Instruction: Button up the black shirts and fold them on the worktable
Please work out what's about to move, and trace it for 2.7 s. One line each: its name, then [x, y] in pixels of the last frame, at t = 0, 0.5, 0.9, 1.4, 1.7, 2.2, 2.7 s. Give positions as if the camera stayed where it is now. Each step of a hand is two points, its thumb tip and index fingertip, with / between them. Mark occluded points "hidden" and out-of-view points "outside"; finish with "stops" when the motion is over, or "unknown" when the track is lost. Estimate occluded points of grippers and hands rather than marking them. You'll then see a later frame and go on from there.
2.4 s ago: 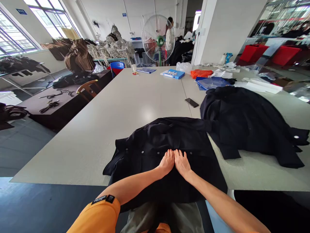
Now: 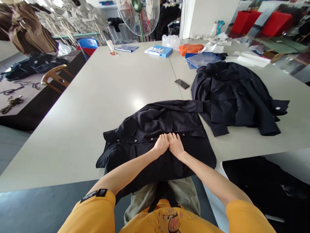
left hand: [167, 140]/[169, 134] [165, 141]/[168, 135] [165, 144]/[169, 136] [166, 144]/[168, 136] [165, 145]/[167, 137] [162, 145]/[167, 137] [160, 145]/[165, 136]
right hand: [170, 142]/[167, 134] [171, 142]/[165, 135] [170, 142]/[166, 135] [170, 143]/[166, 136] [170, 143]/[166, 136] [170, 143]/[166, 137] [165, 136]/[171, 143]

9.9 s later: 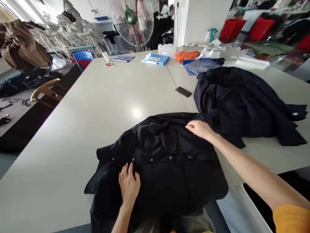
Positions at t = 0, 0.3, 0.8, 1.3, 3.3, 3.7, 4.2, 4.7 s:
black button-up shirt: [157, 162] [151, 151] [146, 149] [140, 159] [157, 156] [158, 152] [156, 156] [154, 169]
left hand: [134, 173]/[131, 163] [122, 151]/[124, 143] [160, 150]/[156, 137] [165, 174]/[167, 170] [53, 175]/[56, 170] [101, 210]/[99, 203] [115, 230]/[109, 210] outside/[126, 223]
right hand: [186, 129]/[187, 130] [200, 125]/[197, 123] [185, 126]/[189, 127] [180, 147]/[180, 150] [186, 154]/[183, 147] [187, 155]/[183, 147] [184, 162]/[179, 156] outside/[126, 228]

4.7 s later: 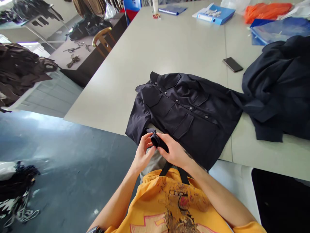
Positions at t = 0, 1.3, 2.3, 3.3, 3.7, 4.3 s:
left hand: [156, 145]/[153, 134] [154, 150]/[157, 151] [157, 145]/[158, 146] [152, 127]/[149, 131] [66, 76]/[67, 68] [151, 117]/[149, 115]
right hand: [160, 148]/[155, 134] [158, 148]/[161, 150] [162, 145]/[163, 146] [207, 128]/[203, 128] [209, 127]/[212, 122] [220, 113]/[221, 107]

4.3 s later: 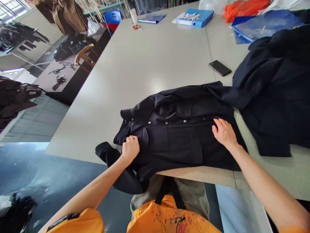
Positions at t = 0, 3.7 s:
black button-up shirt: [174, 128] [176, 140]
left hand: [136, 142]/[135, 137] [135, 148]/[135, 145]
right hand: [213, 126]/[213, 119] [139, 157]/[133, 157]

